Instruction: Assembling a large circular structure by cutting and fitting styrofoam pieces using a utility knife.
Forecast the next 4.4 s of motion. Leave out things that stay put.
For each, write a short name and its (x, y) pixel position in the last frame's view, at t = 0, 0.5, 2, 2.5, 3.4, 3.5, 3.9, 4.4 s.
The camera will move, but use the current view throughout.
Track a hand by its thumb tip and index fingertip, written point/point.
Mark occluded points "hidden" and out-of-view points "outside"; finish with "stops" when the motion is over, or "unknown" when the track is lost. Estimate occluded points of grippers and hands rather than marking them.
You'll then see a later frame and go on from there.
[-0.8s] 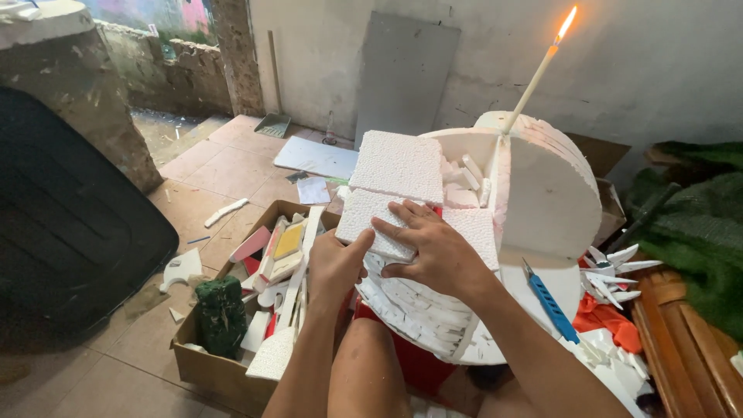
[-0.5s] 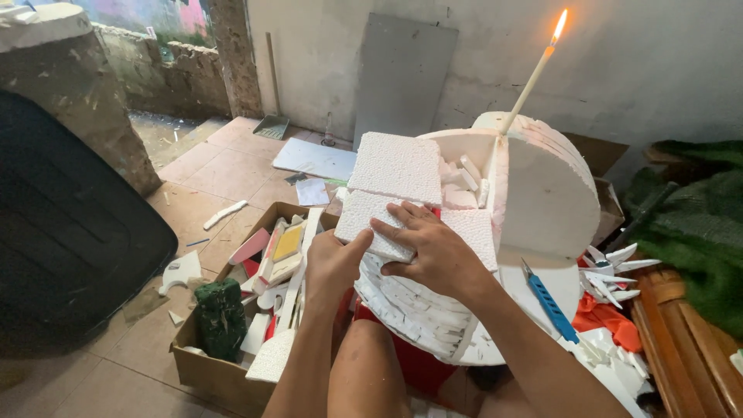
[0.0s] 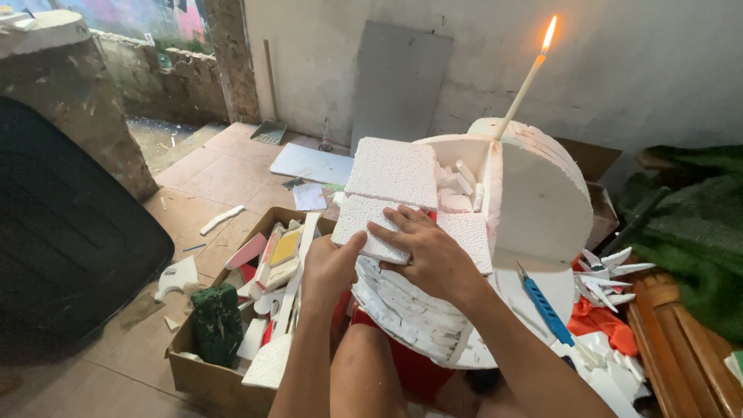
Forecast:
wedge-shaped white styrofoam offcut: (347, 240) hidden (351, 243) (345, 245) (342, 247) (341, 252) (314, 292) (265, 303)
left hand: (361, 237)/(354, 253) (361, 251)/(377, 238) (371, 263)/(362, 250) (368, 242)/(341, 234) (370, 246)/(342, 231) (370, 248)/(342, 235) (325, 289)/(303, 266) (277, 294)/(265, 288)
right hand: (379, 270)/(368, 226) (379, 268)/(368, 225) (380, 250)/(373, 221) (378, 251)/(371, 222) (382, 249)/(359, 233) (382, 248)/(358, 232) (386, 247)/(362, 230) (391, 249)/(366, 225)

